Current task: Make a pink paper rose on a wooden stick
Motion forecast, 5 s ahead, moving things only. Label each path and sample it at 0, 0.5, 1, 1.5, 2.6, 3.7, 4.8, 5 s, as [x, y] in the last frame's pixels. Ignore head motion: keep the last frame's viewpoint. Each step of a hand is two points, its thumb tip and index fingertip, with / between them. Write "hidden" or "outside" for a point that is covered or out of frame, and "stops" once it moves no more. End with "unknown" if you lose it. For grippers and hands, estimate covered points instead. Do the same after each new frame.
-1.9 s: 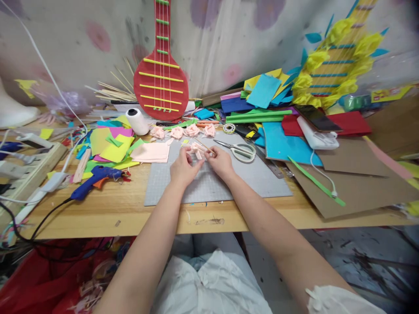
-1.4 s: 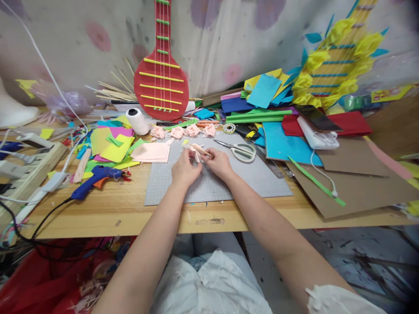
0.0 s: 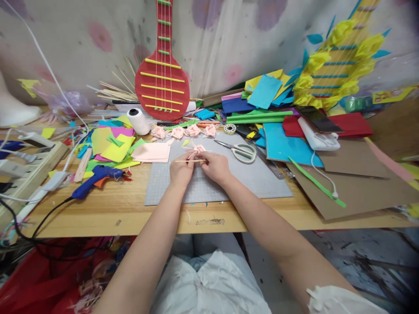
thin wooden stick: [191, 160] [196, 158] [202, 156] [204, 156] [201, 157] [201, 155] [204, 153] [207, 152]
right hand: [202, 162]/[196, 157] [201, 161]/[198, 153] [200, 157]/[199, 157] [204, 158]/[200, 157] [200, 160]/[199, 155] [202, 158]/[200, 155] [203, 159]/[203, 163] [202, 157]/[205, 163]

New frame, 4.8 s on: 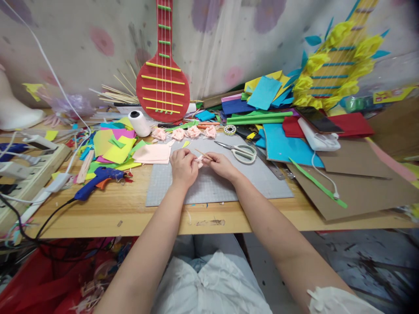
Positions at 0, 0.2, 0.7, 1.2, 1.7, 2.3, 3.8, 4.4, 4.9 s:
pink paper flower: [200, 161] [200, 161] [201, 159] [201, 158] [199, 147] [199, 153] [194, 153] [192, 151] [195, 148]
thin wooden stick: [204, 154] [206, 153] [208, 152] [208, 152] [208, 148] [206, 149] [191, 157] [186, 165] [194, 154]
left hand: [193, 161]/[196, 161] [193, 160]/[195, 159] [196, 162]/[196, 160] [193, 161]/[193, 157] [190, 144]/[187, 137] [194, 161]/[195, 156] [190, 153]/[185, 153] stops
right hand: [203, 160]/[203, 164] [202, 158]/[206, 164] [204, 157]/[204, 162] [205, 155]/[206, 162] [209, 150]/[205, 148] [204, 152]/[200, 154] [204, 157]/[203, 157] [200, 159]/[200, 160] [203, 155]/[203, 151]

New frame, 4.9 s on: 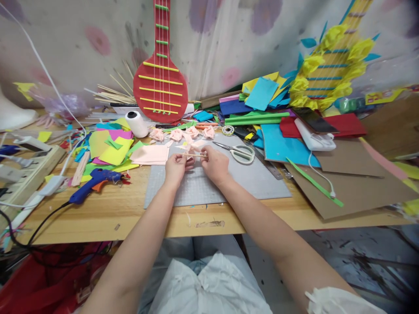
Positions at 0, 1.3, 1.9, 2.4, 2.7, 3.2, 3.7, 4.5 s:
pink paper flower: [194, 149] [197, 155] [197, 156] [188, 157] [189, 152] [192, 152] [192, 152] [186, 150]
thin wooden stick: [193, 155] [205, 157] [207, 157] [204, 164] [200, 168] [202, 173] [202, 169] [196, 165]
left hand: [187, 155]/[187, 156] [188, 159]/[190, 150] [190, 158]/[191, 149] [187, 155]/[187, 153] [189, 155]/[189, 154] [191, 154]/[188, 155] [191, 155]/[188, 155] [183, 151]/[178, 154]
right hand: [202, 156]/[202, 152] [202, 162]/[200, 169] [202, 160]/[200, 167] [199, 159]/[206, 142] [198, 154]/[198, 153] [197, 155]/[199, 154] [197, 155]/[199, 154] [194, 165]/[199, 168]

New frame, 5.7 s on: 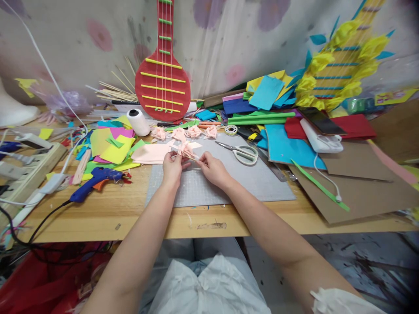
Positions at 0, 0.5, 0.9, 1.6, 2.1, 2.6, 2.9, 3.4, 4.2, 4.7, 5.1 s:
pink paper flower: [186, 152] [188, 152] [187, 155] [190, 160] [188, 162] [188, 156] [187, 153] [189, 149] [192, 151] [195, 152] [196, 153]
thin wooden stick: [193, 158] [191, 157] [188, 155] [194, 157] [196, 162] [188, 157] [189, 160] [198, 161] [204, 164] [211, 168] [212, 168]
left hand: [182, 152]/[179, 152] [184, 152]/[185, 154] [186, 155]/[178, 152] [186, 157]/[186, 158] [184, 156]/[184, 156] [183, 155]/[181, 154] [181, 151]/[180, 156] [182, 153]/[184, 152] [188, 156]/[187, 158] [192, 158]/[190, 159] [194, 157]/[193, 157]
right hand: [198, 162]/[199, 162] [199, 160]/[200, 164] [198, 160]/[200, 161] [200, 160]/[201, 160] [201, 157]/[199, 167] [194, 163]/[196, 164] [191, 165]/[194, 167] [199, 154]/[201, 148] [202, 152]/[206, 148] [196, 159]/[204, 150] [198, 160]/[206, 151]

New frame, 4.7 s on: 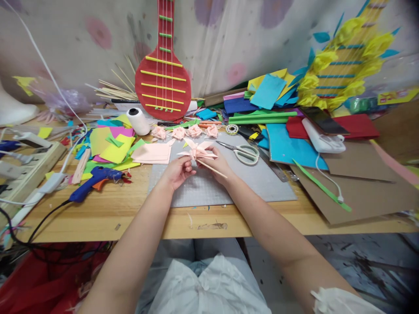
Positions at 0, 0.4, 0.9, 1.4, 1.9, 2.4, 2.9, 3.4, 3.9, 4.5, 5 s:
pink paper flower: [196, 152] [196, 152] [194, 151] [189, 150] [185, 152] [184, 153] [183, 153] [182, 154] [186, 152] stops
thin wooden stick: [211, 168] [213, 168] [209, 167] [200, 162] [190, 161] [190, 161] [184, 158] [185, 162] [189, 158] stops
left hand: [192, 158]/[190, 159] [194, 157]/[193, 157] [193, 155]/[191, 155] [187, 154]/[184, 154] [182, 149]/[180, 153] [185, 153]/[182, 154] [179, 151]/[179, 154] [178, 152]/[175, 156] [185, 158]/[178, 151] [183, 158]/[176, 150] [186, 158]/[181, 152]
right hand: [197, 159]/[205, 150] [199, 159]/[206, 151] [198, 158]/[203, 152] [195, 162]/[204, 161] [191, 165]/[199, 169] [192, 165]/[199, 172] [193, 166]/[198, 172] [192, 168]/[196, 174] [194, 165]/[198, 169] [192, 169]/[196, 173] [191, 172]/[196, 173]

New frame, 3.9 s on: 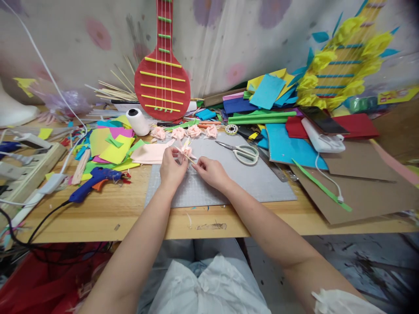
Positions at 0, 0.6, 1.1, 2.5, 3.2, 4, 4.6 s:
pink paper flower: [185, 153] [187, 153] [186, 154] [188, 154] [199, 159] [199, 153] [198, 155]
thin wooden stick: [189, 159] [185, 157] [186, 158] [210, 146] [208, 148] [209, 147] [217, 142]
left hand: [185, 158]/[178, 152] [183, 159]/[176, 151] [186, 159]/[181, 152] [184, 156]/[184, 157] [193, 161]/[193, 160] [195, 164]/[191, 152] [191, 160]/[194, 153]
right hand: [193, 165]/[197, 170] [191, 170]/[196, 173] [190, 173]/[196, 173] [209, 155]/[206, 155] [208, 158]/[207, 158] [208, 156]/[208, 157] [213, 154]/[211, 144]

